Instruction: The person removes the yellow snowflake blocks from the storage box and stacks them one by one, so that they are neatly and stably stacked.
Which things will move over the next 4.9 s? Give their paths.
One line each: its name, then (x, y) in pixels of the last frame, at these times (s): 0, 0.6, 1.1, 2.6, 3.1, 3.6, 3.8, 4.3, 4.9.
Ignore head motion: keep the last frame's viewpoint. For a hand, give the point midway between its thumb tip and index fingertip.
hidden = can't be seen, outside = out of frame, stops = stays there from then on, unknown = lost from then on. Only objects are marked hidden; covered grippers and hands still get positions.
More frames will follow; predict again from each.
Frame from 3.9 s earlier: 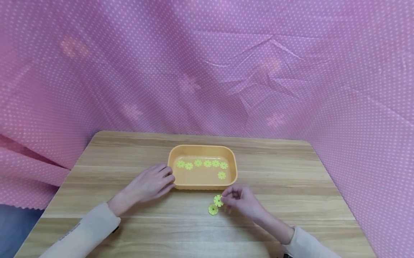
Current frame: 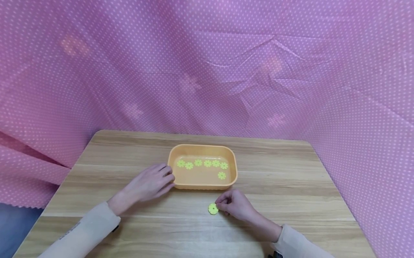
right hand: (214, 206) (218, 206) (222, 198) (217, 164) (213, 169) (215, 171) (217, 171) (218, 173) (215, 173)

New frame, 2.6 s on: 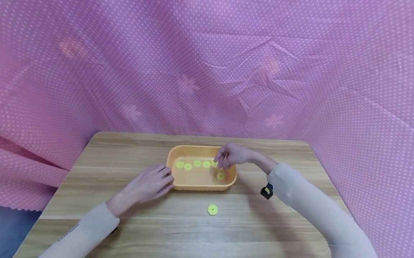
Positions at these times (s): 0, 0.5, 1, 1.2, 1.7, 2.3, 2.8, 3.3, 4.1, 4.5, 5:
yellow snowflake block: (221, 176) (221, 176) (221, 176) (221, 176) (221, 176) (218, 175) (213, 175) (211, 175) (210, 176) (208, 173) (208, 173)
right hand: (216, 164) (212, 170) (214, 171) (216, 172) (217, 173) (214, 173) (209, 173) (208, 174) (207, 177) (206, 173) (206, 170)

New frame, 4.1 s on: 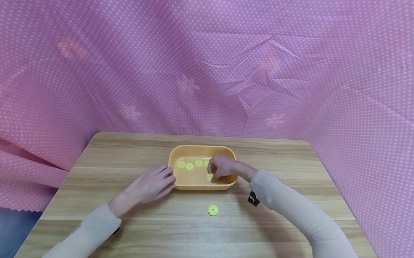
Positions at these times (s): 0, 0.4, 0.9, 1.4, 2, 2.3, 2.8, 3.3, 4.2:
yellow snowflake block: (211, 176) (209, 174) (208, 173) (210, 171) (216, 172) (218, 172) (223, 177) (221, 189) (216, 205)
right hand: (208, 177) (207, 173) (207, 171) (209, 169) (216, 170) (219, 171) (224, 177) (223, 188) (217, 202)

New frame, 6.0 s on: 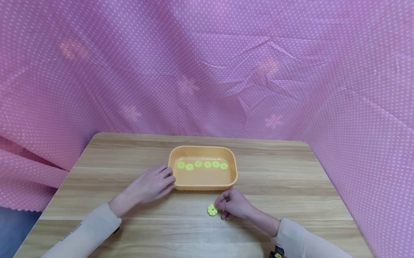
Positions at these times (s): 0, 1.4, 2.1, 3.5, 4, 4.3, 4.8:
right hand: (212, 207) (215, 205) (205, 188) (184, 162) (182, 161) (184, 162) (186, 163)

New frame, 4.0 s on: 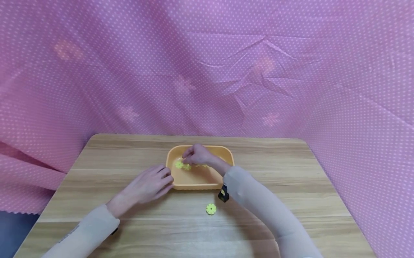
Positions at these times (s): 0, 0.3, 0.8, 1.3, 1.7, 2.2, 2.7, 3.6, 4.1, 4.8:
yellow snowflake block: (187, 166) (187, 166) (187, 165) (188, 167) (188, 168) (188, 169) (190, 170) (196, 169) (200, 168) (206, 165)
right hand: (181, 161) (182, 162) (184, 163) (185, 166) (186, 169) (186, 170) (189, 169) (196, 166) (200, 166) (207, 164)

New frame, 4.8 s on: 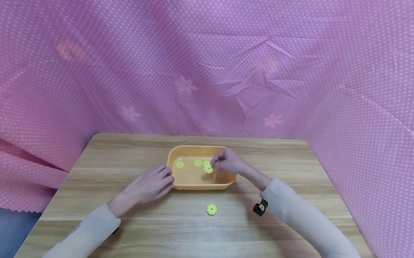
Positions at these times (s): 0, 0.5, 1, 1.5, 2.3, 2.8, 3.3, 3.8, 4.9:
yellow snowflake block: (208, 168) (211, 172) (212, 188) (214, 199) (212, 211) stops
right hand: (209, 166) (213, 171) (215, 186) (216, 197) (214, 209) (213, 209) (212, 209) (213, 208) (215, 206)

